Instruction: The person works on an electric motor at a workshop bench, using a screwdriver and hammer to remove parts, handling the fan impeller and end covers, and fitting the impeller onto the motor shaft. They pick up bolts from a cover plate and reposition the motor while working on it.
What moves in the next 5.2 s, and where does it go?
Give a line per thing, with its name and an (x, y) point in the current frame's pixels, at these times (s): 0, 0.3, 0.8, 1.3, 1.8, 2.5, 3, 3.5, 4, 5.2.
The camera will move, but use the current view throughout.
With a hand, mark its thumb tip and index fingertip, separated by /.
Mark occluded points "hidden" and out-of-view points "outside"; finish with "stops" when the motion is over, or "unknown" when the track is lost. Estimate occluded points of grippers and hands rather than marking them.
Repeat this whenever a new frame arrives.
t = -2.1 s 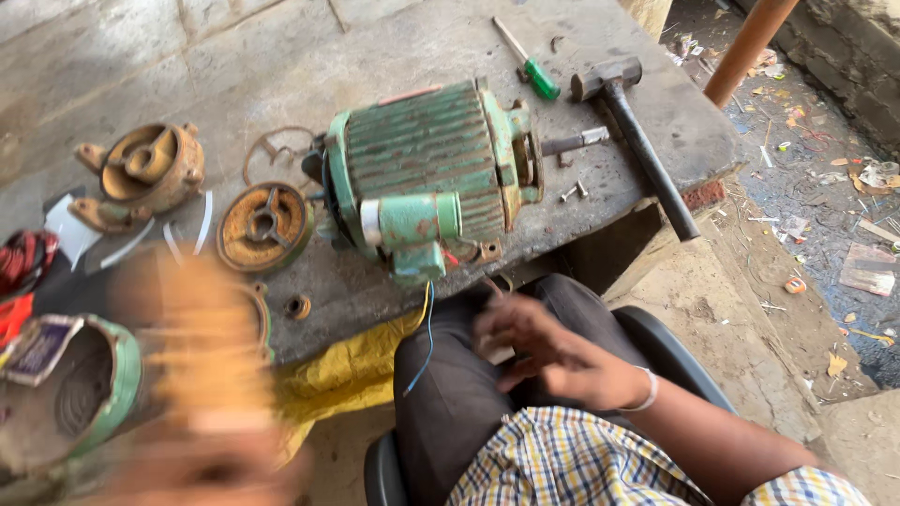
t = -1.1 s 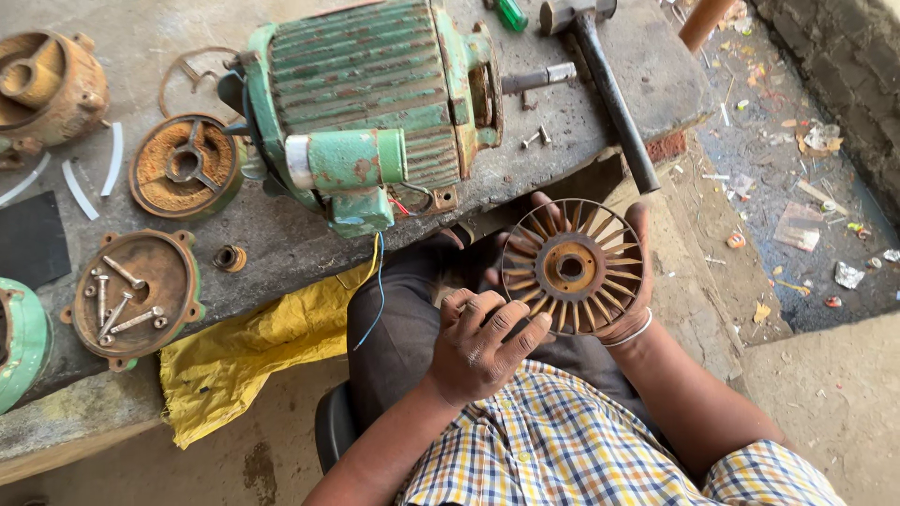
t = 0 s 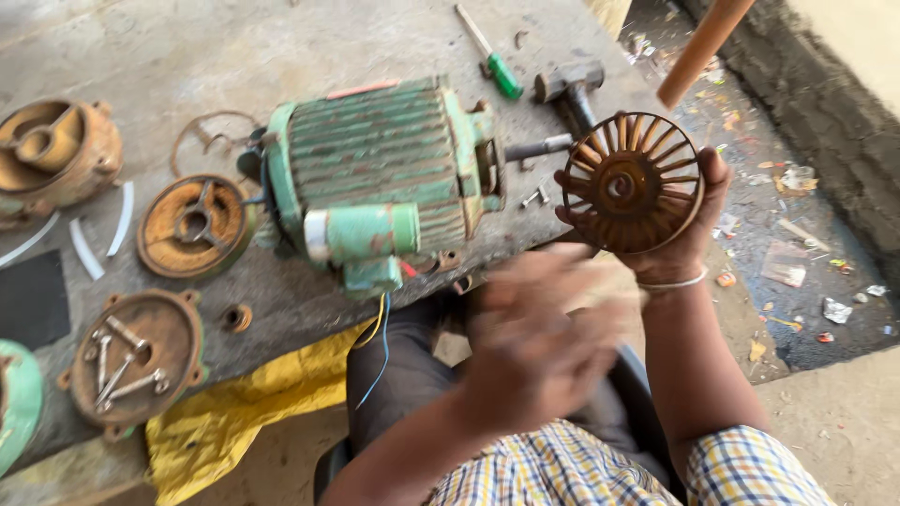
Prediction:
rusty round vaned impeller: (630, 183) (639, 152) (592, 137) (581, 136) (575, 137) (569, 139) (567, 140) (568, 142) (568, 140) (559, 143)
green electric motor: (374, 171) (374, 171) (382, 174) (382, 173) (383, 178) (376, 178) (372, 180) (371, 179) (373, 178) (321, 192)
left hand: (617, 337)/(623, 295) (260, 223)/(257, 208) (297, 206)/(291, 184) (296, 215)/(295, 185) (231, 173)/(246, 142) (228, 146)/(255, 133) (229, 142)/(257, 134) (241, 201)/(247, 166) (235, 167)/(249, 141) (202, 188)/(212, 157)
right hand: (722, 153)/(617, 129) (715, 114)/(627, 113) (642, 103)/(586, 96) (623, 103)/(575, 99) (617, 98)/(562, 99) (603, 106)/(555, 102) (601, 128)/(555, 109) (601, 113)/(553, 114) (601, 118)/(552, 112) (613, 150)/(564, 122)

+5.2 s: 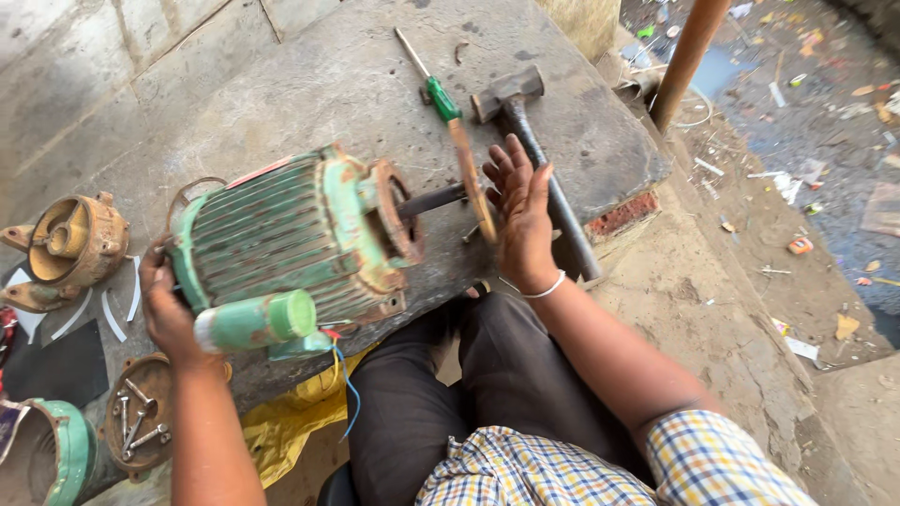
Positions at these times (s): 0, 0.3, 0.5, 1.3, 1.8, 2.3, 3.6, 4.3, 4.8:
rusty round vaned impeller: (471, 180) (471, 180) (471, 180) (499, 170) (495, 173) (494, 172) (473, 181) stops
green electric motor: (281, 246) (279, 251) (276, 256) (309, 239) (300, 242) (311, 237) (274, 249) (296, 241) (286, 245)
left hand: (161, 271)/(167, 240) (146, 270)/(160, 247) (141, 256)/(166, 253) (184, 241)/(207, 217) (183, 251)/(201, 226) (191, 241)/(209, 219) (192, 291)/(186, 259) (160, 217)/(197, 207) (214, 362)/(239, 372)
right hand: (551, 168)/(510, 137) (547, 177)/(502, 137) (557, 178)/(513, 131) (534, 157)/(499, 133) (532, 155)/(498, 125) (534, 164)/(499, 127) (564, 128)/(513, 90) (573, 199)/(528, 174) (560, 229)/(520, 208)

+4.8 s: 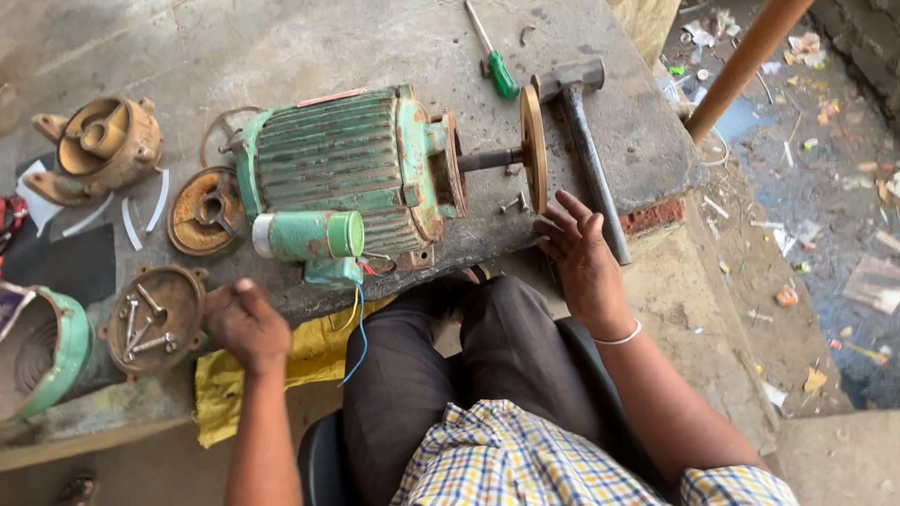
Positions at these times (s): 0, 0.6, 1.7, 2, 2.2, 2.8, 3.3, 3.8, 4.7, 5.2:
left hand: (234, 283)/(252, 300) (194, 185)/(194, 167) (205, 300)/(239, 308) (210, 237)/(224, 230) (212, 210)/(213, 191) (194, 84)/(240, 120) (245, 256)/(255, 261) (250, 285)/(280, 292) (231, 163)/(230, 137) (227, 155)/(244, 138)
right hand: (599, 214)/(558, 193) (603, 209)/(560, 192) (599, 216)/(561, 197) (600, 217)/(562, 199) (600, 217)/(563, 199) (596, 219)/(561, 200) (594, 218)/(560, 200) (595, 219)/(561, 200) (570, 135)/(552, 91) (554, 117)/(539, 90)

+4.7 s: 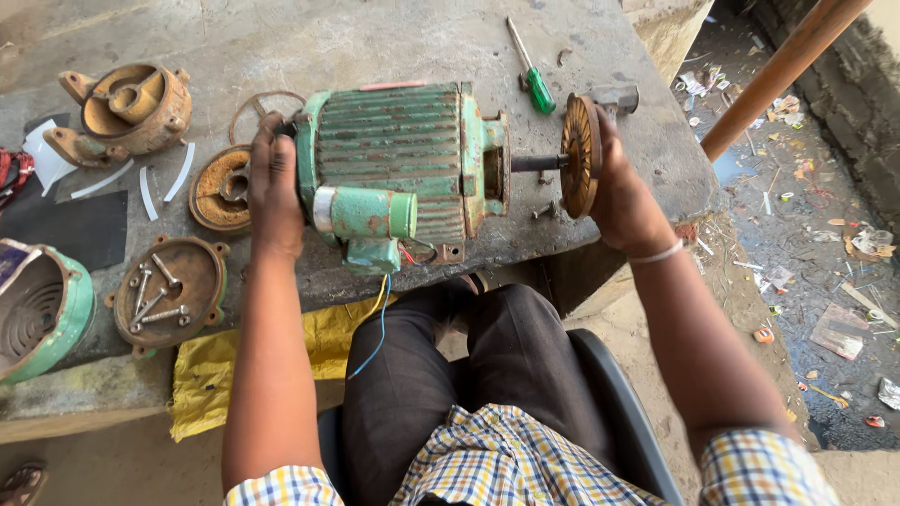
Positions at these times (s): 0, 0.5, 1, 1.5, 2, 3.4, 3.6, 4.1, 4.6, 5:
green electric motor: (392, 166) (394, 167) (393, 167) (401, 167) (413, 167) (394, 164) (387, 166) stops
left hand: (278, 141)/(274, 117) (269, 135)/(284, 120) (279, 158)/(291, 136) (281, 151)/(293, 133) (296, 126)/(304, 118) (280, 144)/(282, 118) (271, 117)/(295, 114) (262, 268)/(273, 267) (266, 172)/(251, 142) (265, 142)/(261, 118)
right hand: (617, 150)/(593, 111) (596, 134)/(576, 110) (595, 123)/(577, 103) (608, 136)/(588, 101) (616, 139)/(601, 90) (654, 184)/(644, 143) (584, 332)/(567, 298) (493, 328)/(493, 308) (495, 327)/(488, 324) (494, 328)/(487, 326)

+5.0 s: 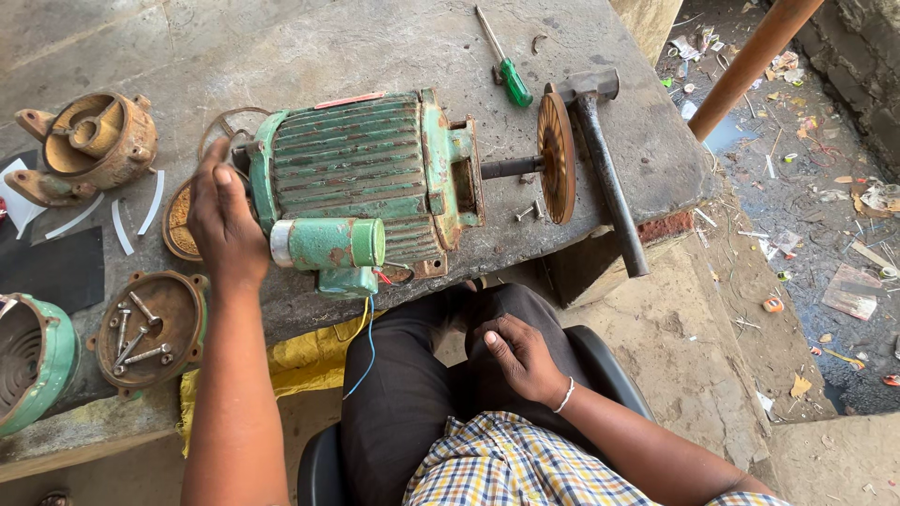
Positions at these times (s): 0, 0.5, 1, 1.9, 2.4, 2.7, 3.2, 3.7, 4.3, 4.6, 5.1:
left hand: (222, 170)/(220, 142) (196, 74)/(259, 115) (195, 320)/(227, 324) (133, 150)/(179, 136) (150, 123)/(202, 142) (147, 274)/(187, 273) (224, 152)/(249, 139) (253, 158)/(271, 168) (249, 170)/(265, 176) (244, 202)/(259, 189) (243, 181)/(259, 184)
right hand: (487, 336)/(480, 333) (486, 333)/(478, 333) (483, 334)/(475, 336) (479, 339)/(474, 341) (484, 335)/(476, 336) (485, 335)/(477, 336) (628, 222)/(607, 211) (580, 103)/(548, 111) (541, 157)/(589, 97) (571, 115)/(577, 83) (574, 150)/(582, 116)

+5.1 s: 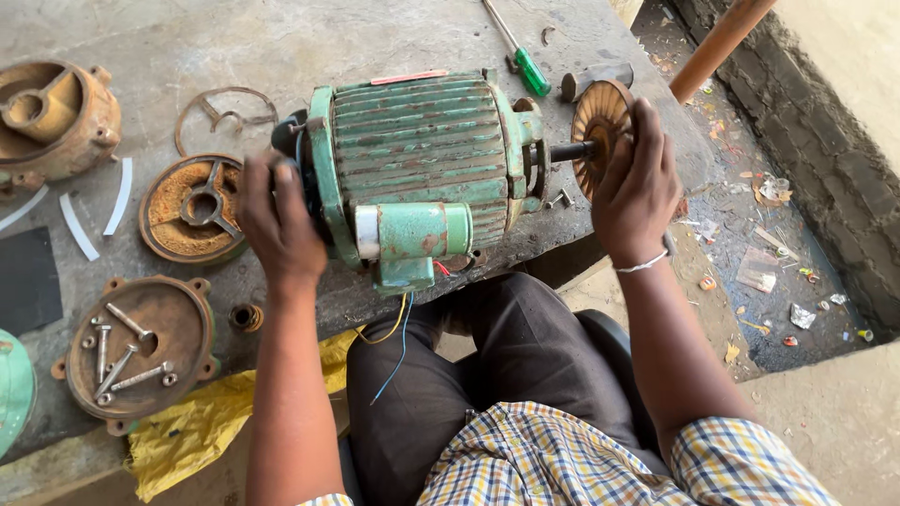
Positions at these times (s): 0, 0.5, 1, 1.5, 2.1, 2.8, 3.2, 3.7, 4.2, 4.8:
rusty round vaned impeller: (603, 142) (601, 142) (602, 139) (604, 136) (604, 141) (602, 170) (603, 170) (608, 170) (679, 177) (610, 308)
green electric motor: (418, 169) (414, 168) (414, 169) (415, 171) (414, 170) (400, 165) (401, 167) (400, 165) (394, 166) (384, 168)
left hand: (278, 164)/(288, 170) (274, 162)/(282, 165) (283, 198)/(286, 182) (277, 180)/(282, 166) (277, 156)/(292, 144) (262, 137)/(276, 147) (264, 151)/(274, 156) (261, 150)/(274, 149) (258, 154)/(272, 149) (549, 391)/(561, 391)
right hand: (627, 136)/(639, 103) (617, 111)/(624, 104) (622, 116)/(626, 101) (622, 138)/(636, 110) (649, 71)/(583, 69) (626, 159)/(593, 101) (621, 165)/(588, 99) (627, 171)/(591, 97) (772, 130)/(650, 115) (677, 246)/(567, 245)

